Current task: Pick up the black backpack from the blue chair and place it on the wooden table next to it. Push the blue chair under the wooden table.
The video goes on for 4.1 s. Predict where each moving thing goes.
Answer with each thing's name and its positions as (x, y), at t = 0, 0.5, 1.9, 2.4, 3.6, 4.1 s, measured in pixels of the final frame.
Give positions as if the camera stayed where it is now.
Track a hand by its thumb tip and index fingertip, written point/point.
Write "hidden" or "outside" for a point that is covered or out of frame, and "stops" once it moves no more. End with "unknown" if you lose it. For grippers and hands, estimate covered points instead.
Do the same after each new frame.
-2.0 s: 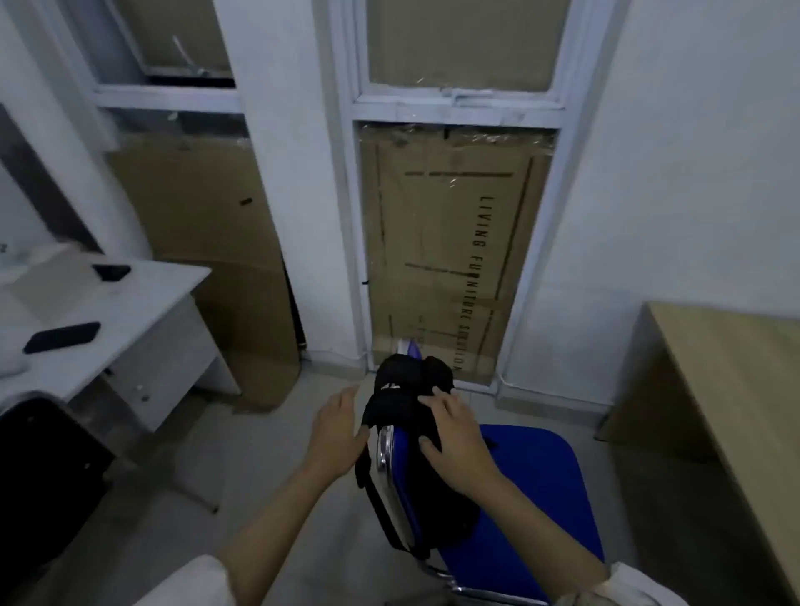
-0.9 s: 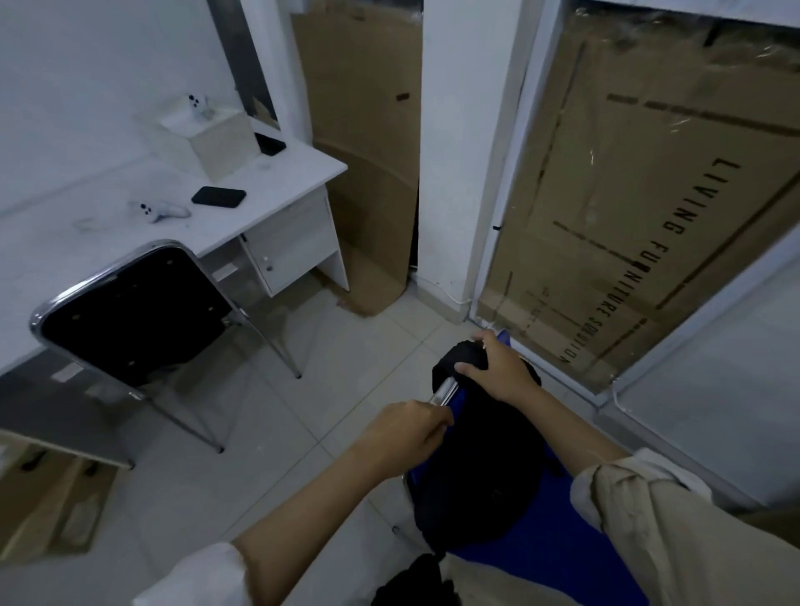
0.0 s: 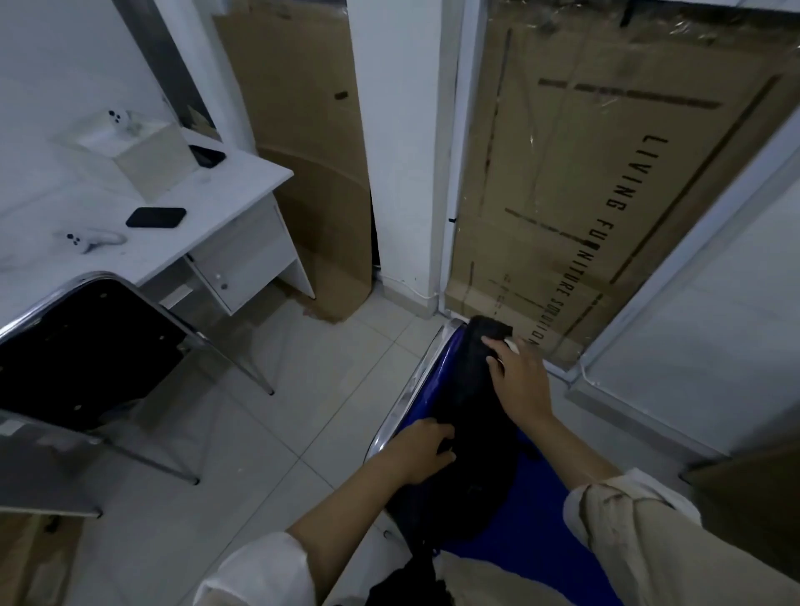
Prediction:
black backpack: (468, 444) (477, 475) outside hidden hidden hidden
left hand: (456, 453)/(453, 438) (451, 471)/(450, 461) outside unknown
right hand: (492, 358)/(486, 340) (530, 481)/(527, 488) outside unknown

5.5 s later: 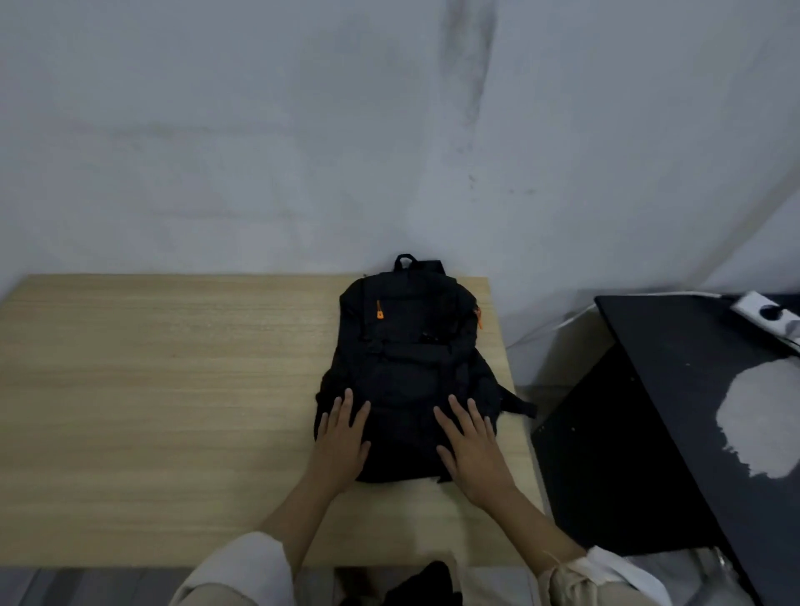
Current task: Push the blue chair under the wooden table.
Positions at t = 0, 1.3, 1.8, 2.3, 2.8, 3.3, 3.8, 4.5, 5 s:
left hand: (369, 436)/(365, 396) outside outside unknown
right hand: (439, 441)/(438, 403) outside outside unknown

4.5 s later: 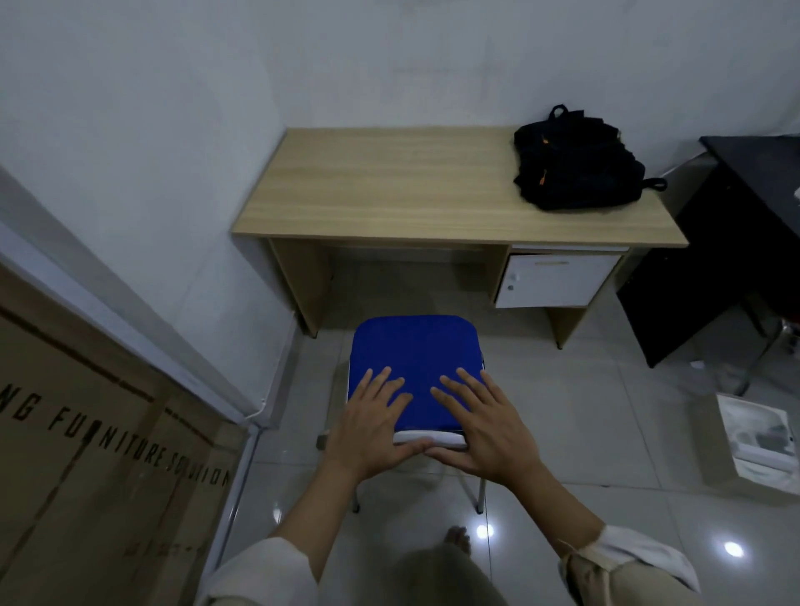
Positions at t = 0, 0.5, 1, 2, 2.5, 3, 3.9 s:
blue chair with chrome frame: (415, 390) (410, 330) (404, 288) (421, 261) stops
left hand: (434, 438)/(409, 393) (414, 330)/(392, 319) (407, 259)/(393, 252) (418, 214)/(408, 210) (417, 213)/(410, 207) (417, 207)/(406, 195) (394, 240)/(395, 192)
right hand: (427, 447)/(435, 393) (409, 338)/(421, 308) (403, 269)/(415, 251) (414, 224)/(431, 212) (413, 221)/(431, 211) (424, 231)/(437, 207) (436, 252)/(436, 203)

